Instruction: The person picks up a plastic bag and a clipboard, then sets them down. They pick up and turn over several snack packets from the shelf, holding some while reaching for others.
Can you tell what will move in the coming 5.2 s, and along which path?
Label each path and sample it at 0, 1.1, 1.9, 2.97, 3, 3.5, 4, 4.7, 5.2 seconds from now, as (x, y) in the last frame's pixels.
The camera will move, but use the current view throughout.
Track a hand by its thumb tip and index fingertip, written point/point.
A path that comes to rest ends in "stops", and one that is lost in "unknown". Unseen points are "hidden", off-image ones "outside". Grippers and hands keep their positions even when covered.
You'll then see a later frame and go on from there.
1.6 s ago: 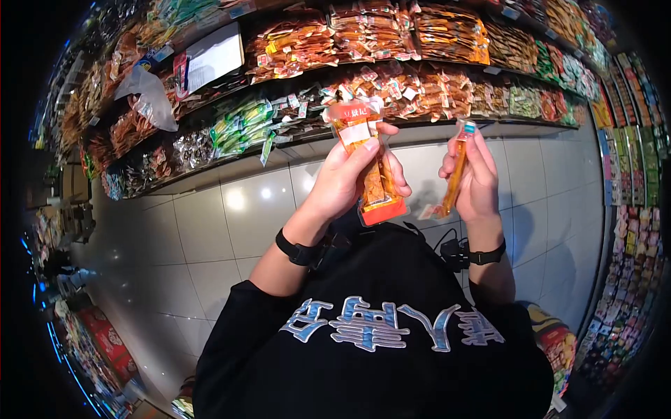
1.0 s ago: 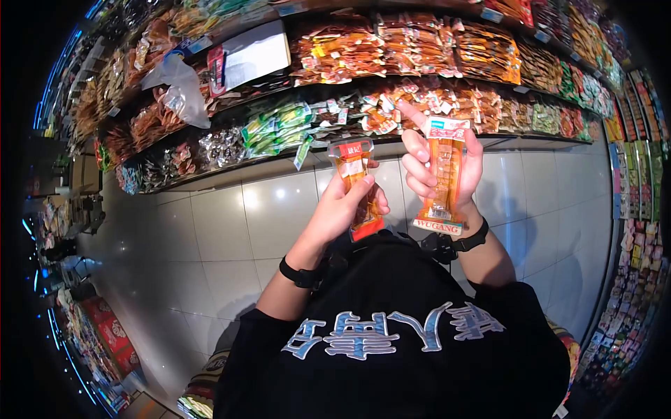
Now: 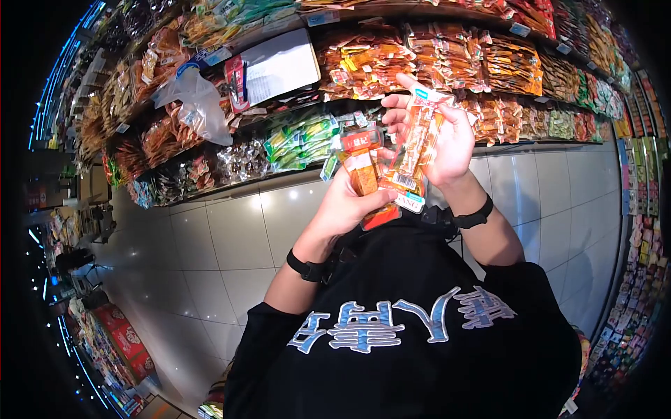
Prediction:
red-ended dried tofu snack packet: (366, 178) (500, 87) (435, 92) (460, 72) (467, 69) (511, 61) (505, 55) (471, 27) (480, 32)
white-labelled WUGANG snack packet: (415, 149) (566, 83) (544, 107) (534, 84) (537, 81) (558, 63) (549, 48) (530, 22) (549, 23)
left hand: (395, 193)/(390, 155) (519, 95)/(511, 83) (442, 84)/(441, 81) (454, 58)/(462, 62) (459, 54)/(467, 59) (506, 49)/(507, 51) (500, 41)/(502, 45) (466, 17)/(472, 22) (476, 22)/(480, 26)
right hand: (447, 100)/(399, 80) (572, 63)/(553, 46) (553, 87)/(539, 73) (539, 61)/(521, 54) (542, 58)/(522, 52) (563, 41)/(536, 35) (549, 26)/(529, 18) (539, 9)/outside (567, 22)/(520, 1)

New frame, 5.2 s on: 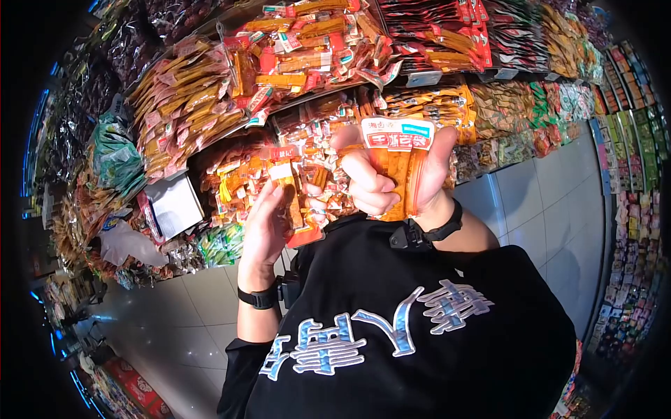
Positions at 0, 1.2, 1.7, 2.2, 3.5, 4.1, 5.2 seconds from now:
red-ended dried tofu snack packet: (291, 198) (298, 208) (298, 209) (309, 211) (307, 208) (302, 214) (320, 221)
white-labelled WUGANG snack packet: (396, 171) (391, 172) (349, 193) (339, 187) (336, 186) (328, 194) (351, 203)
left hand: (280, 186)/(300, 173) (286, 199)/(299, 183) (288, 200)/(304, 182) (335, 235)/(319, 185) (320, 224)/(313, 183) (314, 226)/(314, 188) (338, 237)/(332, 193)
right hand: (467, 127)/(323, 141) (417, 117)/(325, 152) (351, 141)/(350, 136) (345, 137)/(348, 135) (352, 132)/(350, 131) (340, 142)/(340, 143) (366, 150)/(369, 152)

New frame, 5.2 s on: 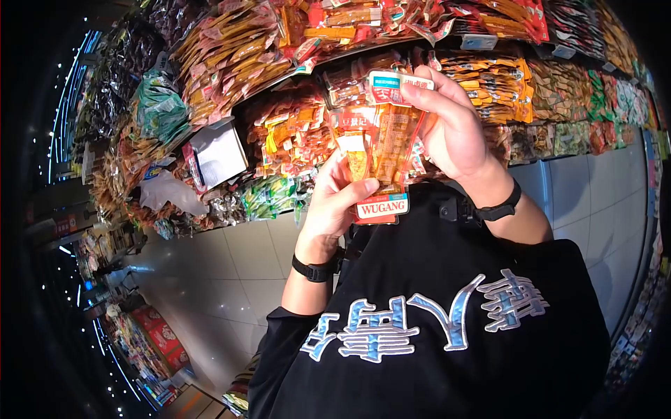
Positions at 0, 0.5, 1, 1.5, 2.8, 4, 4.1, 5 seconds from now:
red-ended dried tofu snack packet: (358, 164) (416, 164) (454, 173) (467, 176) (327, 206) (241, 228) (242, 226) hidden
white-labelled WUGANG snack packet: (392, 146) (477, 132) (545, 150) (564, 158) (345, 194) (238, 224) (239, 222) (298, 195)
red-ended dried tofu snack packet: hidden hidden hidden hidden hidden (302, 5) (289, 6) (318, 184)
left hand: (375, 183)/(374, 138) (445, 202)/(427, 142) (479, 195)/(462, 154) (490, 194)/(472, 156) (306, 197)/(320, 170) (240, 217)/(243, 211) (242, 216)/(246, 211) (295, 192)/(314, 159)
right hand: (409, 87)/(413, 90) (466, 72)/(463, 81) (536, 100)/(529, 117) (551, 117)/(549, 132) (326, 148)/(324, 149) (305, 20)/(309, 11) (297, 27)/(301, 15) (288, 149)/(285, 139)

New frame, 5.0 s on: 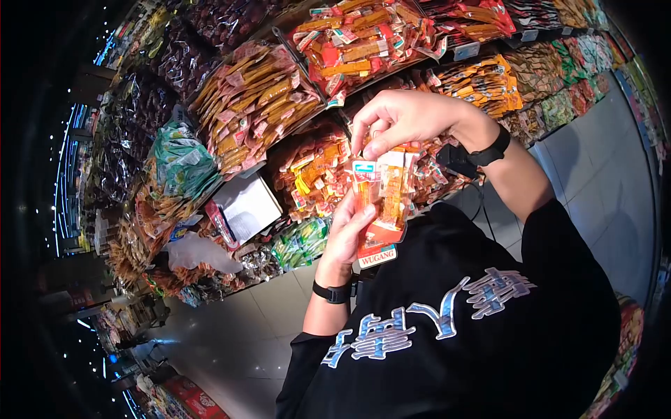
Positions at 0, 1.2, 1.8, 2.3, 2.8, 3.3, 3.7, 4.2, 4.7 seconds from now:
white-labelled WUGANG snack packet: (370, 209) (334, 223) (309, 214) (305, 228) (320, 222) (376, 172) (444, 132) hidden hidden
red-ended dried tofu snack packet: (393, 191) (337, 205) (312, 191) (293, 212) (302, 207) (372, 172) (440, 131) hidden hidden
red-ended dried tofu snack packet: (348, 68) (340, 60) (304, 178) (301, 200) (315, 191) (377, 163) (449, 121) hidden hidden
left hand: (373, 204)/(374, 176) (345, 210)/(341, 192) (296, 195)/(327, 182) (290, 226)/(324, 185) (306, 212)/(331, 179) (338, 157)/(357, 144) (422, 138)/(411, 129) (466, 150)/(452, 138) (465, 151)/(458, 142)
right hand: (370, 159)/(359, 154) (352, 62)/(349, 51) (339, 150)/(295, 113) (310, 169)/(271, 115) (322, 171)/(304, 141) (368, 177)/(352, 149) (439, 137)/(421, 101) (459, 10)/outside (458, 10)/outside

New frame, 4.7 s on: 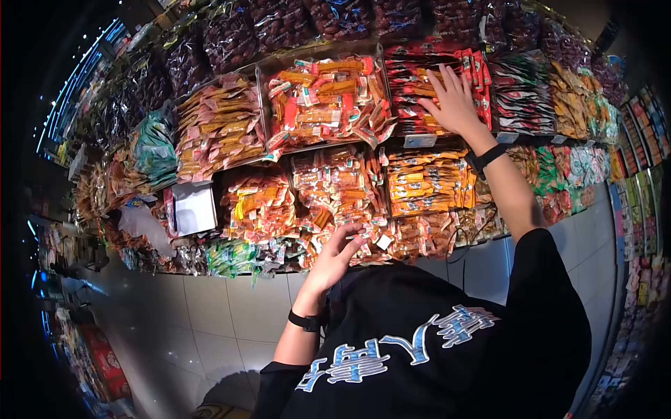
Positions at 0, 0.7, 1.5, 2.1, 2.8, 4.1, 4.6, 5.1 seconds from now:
white-labelled WUGANG snack packet: hidden hidden (288, 121) (202, 206) (200, 209) (210, 235) (214, 234) (239, 226)
white-labelled WUGANG snack packet: hidden hidden (290, 119) (204, 197) (203, 204) (228, 250) (230, 242) (261, 231)
left hand: (358, 239)/(360, 227) (288, 242)/(296, 233) (249, 241)/(260, 235) (185, 198)/(197, 178) (189, 200)/(195, 187) (223, 251)/(223, 230) (226, 242)/(224, 225) (252, 231)/(252, 215)
right hand: (424, 98)/(432, 69) (288, 150)/(277, 127) (298, 110)/(305, 101) (217, 212)/(219, 200) (220, 231)/(224, 232) (242, 216)/(228, 209) (226, 240)/(225, 227) (255, 229)/(253, 216)

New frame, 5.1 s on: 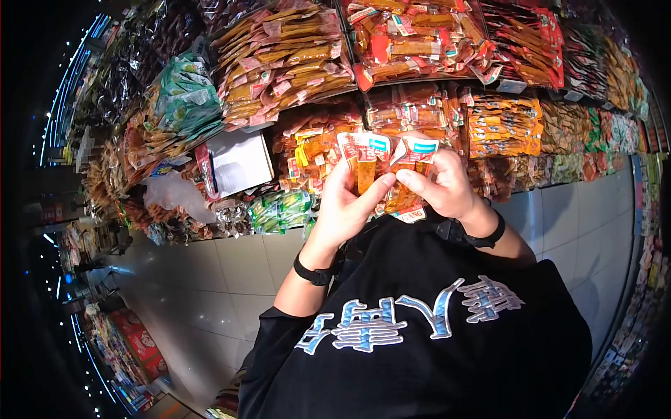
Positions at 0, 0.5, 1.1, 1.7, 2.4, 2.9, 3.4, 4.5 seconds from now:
white-labelled WUGANG snack packet: (365, 173) (434, 144) (407, 167) (359, 186) (317, 181) (314, 177) (288, 172) (311, 195)
white-labelled WUGANG snack packet: (410, 178) (446, 150) (411, 170) (363, 188) (319, 183) (317, 179) (291, 174) (315, 198)
red-topped orange snack stick packet: hidden hidden hidden hidden (443, 37) (336, 136) (343, 144) (339, 209)
red-topped orange snack stick packet: hidden hidden hidden hidden (466, 42) (374, 110) (404, 125) (385, 256)
left hand: (389, 179)/(383, 158) (456, 159)/(435, 123) (416, 167)/(413, 146) (367, 175)/(366, 163) (327, 179)/(327, 170) (331, 178)/(331, 155) (300, 170)/(301, 145) (304, 185)/(331, 160)
right hand: (401, 176)/(395, 159) (462, 139)/(437, 113) (402, 79)/(400, 48) (401, 67)/(398, 40) (447, 24)/(439, 18) (348, 109)/(343, 98) (382, 121)/(381, 122) (384, 240)/(364, 235)

